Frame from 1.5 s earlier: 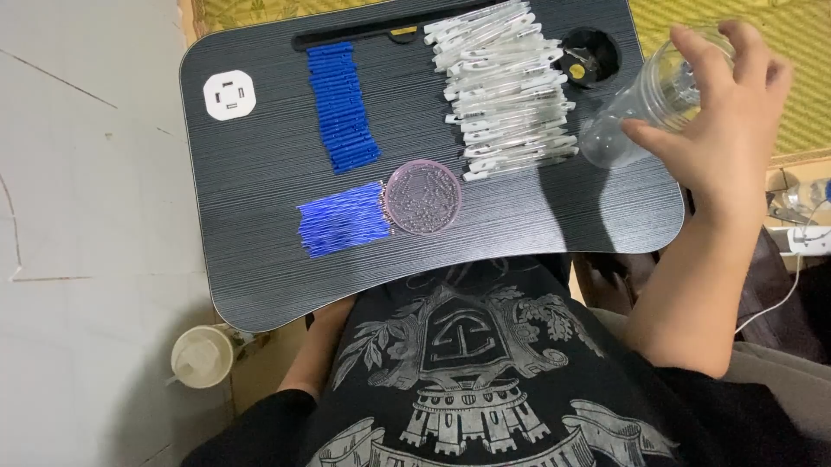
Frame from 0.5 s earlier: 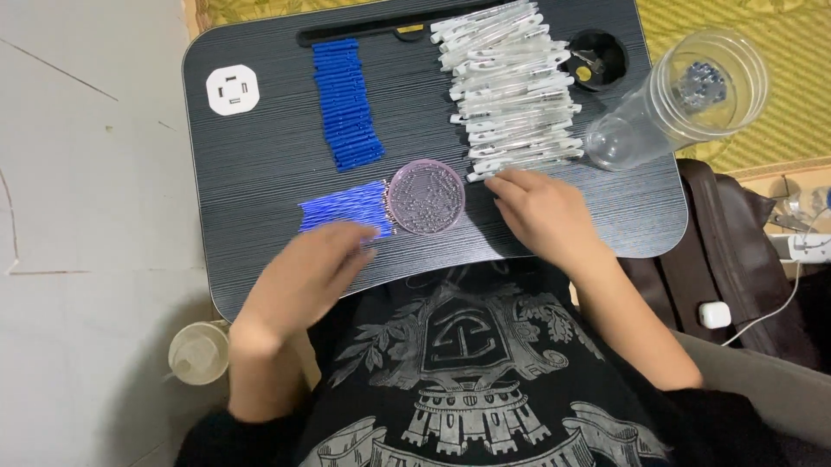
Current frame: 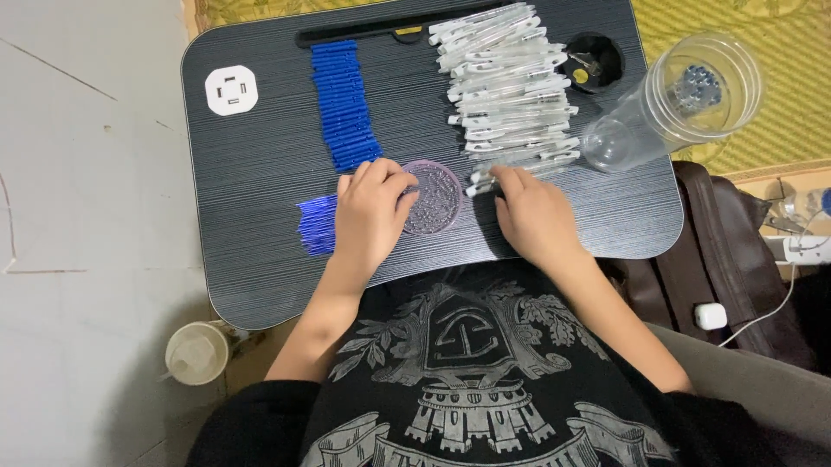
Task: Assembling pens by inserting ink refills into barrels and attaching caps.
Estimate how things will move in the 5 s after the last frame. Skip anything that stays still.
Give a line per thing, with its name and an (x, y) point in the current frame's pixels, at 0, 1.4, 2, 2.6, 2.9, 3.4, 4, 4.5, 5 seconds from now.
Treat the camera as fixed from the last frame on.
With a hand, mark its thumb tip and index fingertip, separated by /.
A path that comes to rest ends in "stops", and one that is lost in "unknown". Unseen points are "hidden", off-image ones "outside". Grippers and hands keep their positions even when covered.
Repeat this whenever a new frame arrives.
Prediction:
clear pen barrel with white clip: (509, 180) (474, 228) (467, 241) (492, 225) (490, 225) (471, 216) (471, 218) (464, 233) (483, 206)
thin blue ink refill: hidden hidden hidden hidden (350, 187) (388, 209) (399, 214) (419, 237) hidden
left hand: (414, 193)/(415, 188) (427, 229)/(431, 225) (435, 240)/(429, 227) (349, 188)/(342, 192) (349, 189)/(343, 192) (376, 218)/(375, 217) (384, 222)/(386, 218) (414, 237)/(412, 230) (359, 159)/(348, 152)
right hand: (501, 203)/(495, 172) (460, 231)/(456, 216) (454, 241)/(449, 229) (486, 225)/(484, 211) (482, 230)/(482, 213) (457, 222)/(455, 203) (459, 223)/(453, 205) (452, 233)/(443, 224) (470, 214)/(472, 192)

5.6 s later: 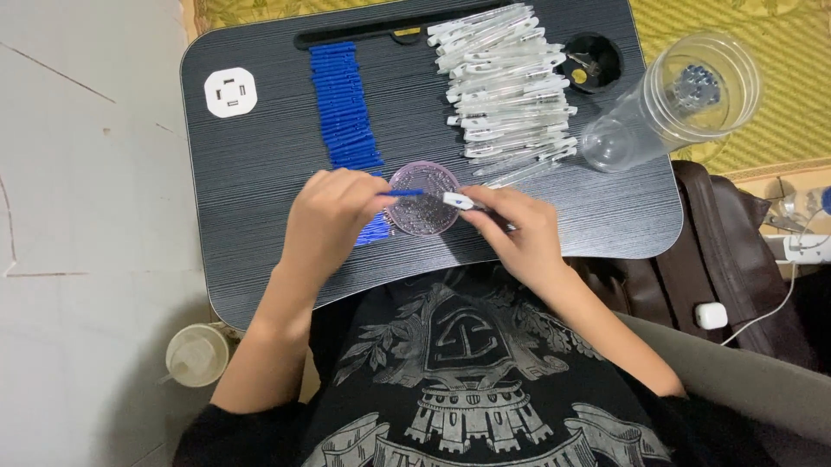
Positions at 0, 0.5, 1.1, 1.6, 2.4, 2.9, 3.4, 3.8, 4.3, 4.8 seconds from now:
clear pen barrel with white clip: (478, 208) (467, 224) (467, 225) (665, 190) hidden hidden hidden hidden hidden hidden
clear pen barrel with white clip: (512, 180) (512, 180) (512, 180) (512, 180) (512, 180) (509, 207) (490, 193) (480, 200) (488, 198) (491, 194)
blue pen cap: (401, 193) (420, 221) (439, 223) hidden hidden hidden hidden hidden hidden hidden
left hand: (391, 199)/(391, 183) (409, 224)/(412, 209) (428, 222)/(424, 217) (403, 223)/(409, 208) (368, 213)/(372, 215) (408, 184)/(405, 188) (437, 197)/(428, 199) (443, 209)/(445, 204) (442, 208)/(444, 188) (431, 202)/(429, 201)
right hand: (463, 213)/(463, 190) (459, 231)/(454, 215) (454, 234)/(451, 217) (645, 142)/(654, 154) (539, 185)/(531, 173) (524, 212)/(513, 199) (504, 200)/(498, 188) (493, 204)/(484, 194) (490, 207)/(486, 192) (498, 197)/(495, 184)

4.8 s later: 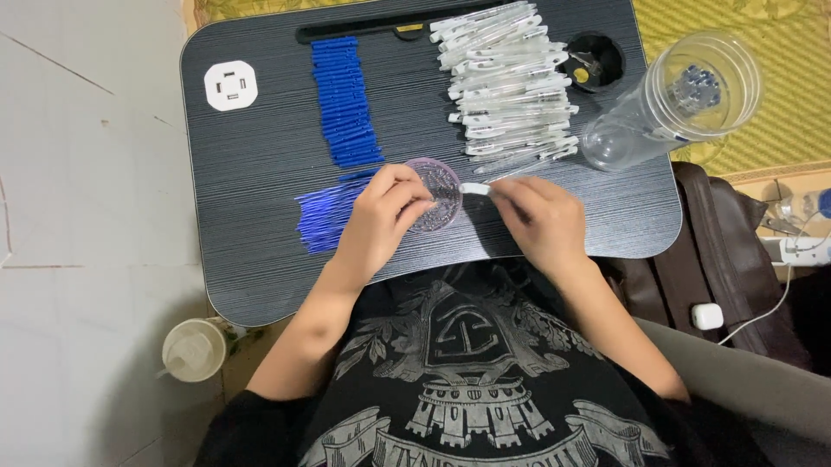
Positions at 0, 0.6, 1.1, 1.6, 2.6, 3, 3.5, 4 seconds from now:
clear pen barrel with white clip: (491, 191) (475, 205) (467, 206) (522, 178) (455, 185) (486, 167) (488, 166) (467, 173)
thin blue ink refill: hidden hidden hidden (345, 169) (396, 193) hidden hidden hidden
blue pen cap: hidden hidden hidden hidden hidden hidden (356, 161) (415, 179)
left hand: (432, 198)/(429, 197) (443, 212)/(436, 211) (449, 211)/(439, 193) (338, 164)/(332, 170) (391, 194)/(374, 198) (367, 160)/(355, 141) (356, 160)/(351, 166) (397, 187)/(398, 178)
right hand: (498, 194)/(496, 181) (486, 205)/(480, 199) (476, 208)/(470, 201) (506, 182)/(512, 175) (466, 186)/(462, 177) (473, 171)/(480, 165) (483, 167)/(488, 158) (480, 175)/(471, 159)

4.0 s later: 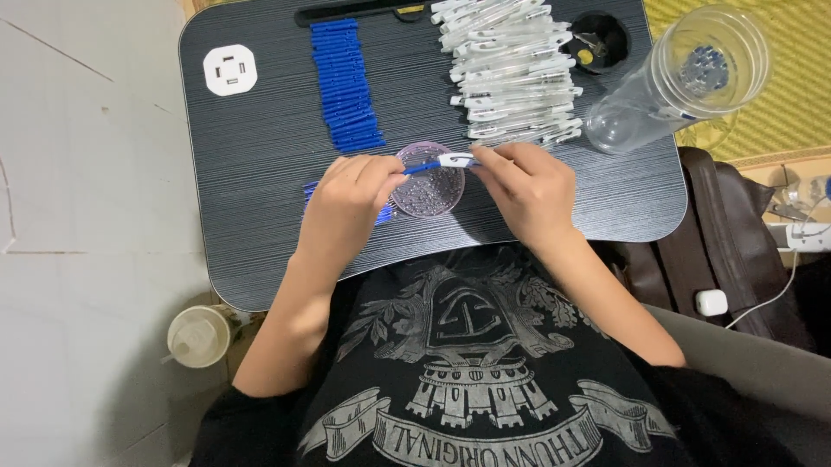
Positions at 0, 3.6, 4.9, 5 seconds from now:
pile of clear pen barrels: (513, 74) (509, 92) (518, 100) (518, 99)
left hand: (401, 176)/(402, 167) outside/(12, 175) (372, 192)/(364, 182) (387, 197)/(384, 191)
right hand: (485, 164)/(476, 147) (465, 58)/(475, 17) (520, 131)/(529, 84) (537, 159)/(542, 127)

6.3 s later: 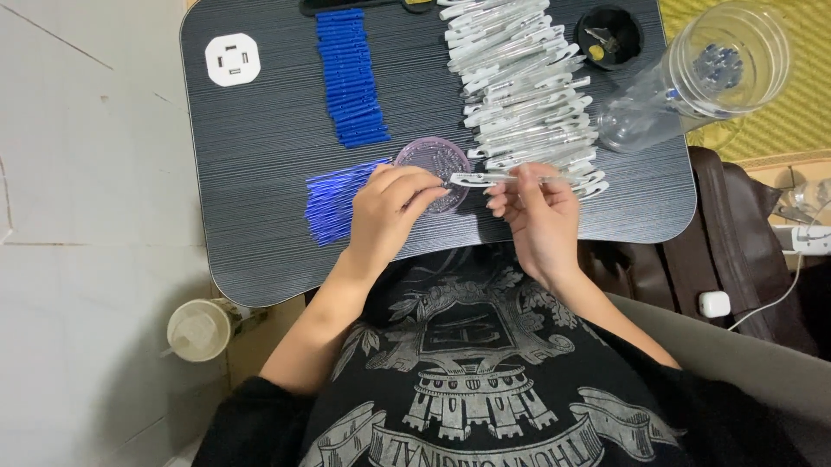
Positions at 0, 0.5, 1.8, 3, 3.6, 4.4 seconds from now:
clear pen barrel with white clip: (509, 179) (514, 181) (498, 186) (508, 176) (490, 183) (502, 172)
thin blue ink refill: hidden hidden hidden (356, 165) (415, 191) hidden
left hand: (443, 184)/(442, 181) (444, 186)/(441, 181) (448, 189)/(442, 185) (356, 167)/(344, 175) (409, 192)/(400, 199) (353, 145)/(350, 144)

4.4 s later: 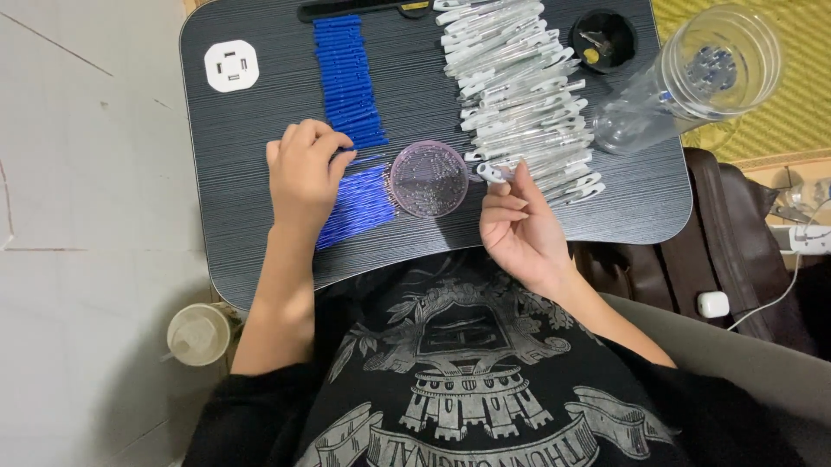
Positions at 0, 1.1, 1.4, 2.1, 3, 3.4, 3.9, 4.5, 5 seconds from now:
clear pen barrel with white clip: (500, 176) (483, 191) (481, 201) (732, 72) hidden hidden hidden hidden hidden
clear pen barrel with white clip: hidden hidden hidden (550, 205) (546, 206) (564, 205) (557, 196) (537, 183) (507, 185)
blue pen cap: (362, 147) (415, 196) (440, 207) hidden hidden hidden hidden hidden hidden
left hand: (352, 150)/(350, 149) (401, 194)/(410, 188) (426, 206)/(433, 204) (401, 204)/(402, 178) (415, 184)/(418, 183) (417, 181)/(410, 187) (409, 179)/(405, 185) (413, 175)/(413, 180) (425, 182)/(426, 188)
right hand: (523, 166)/(513, 174) (497, 182)/(491, 181) (501, 179)/(489, 208) (766, 79)/(784, 78) (546, 223)/(547, 211) (546, 204)/(557, 193) (537, 188)/(542, 192) (558, 178)/(562, 180) (536, 181)/(534, 182)

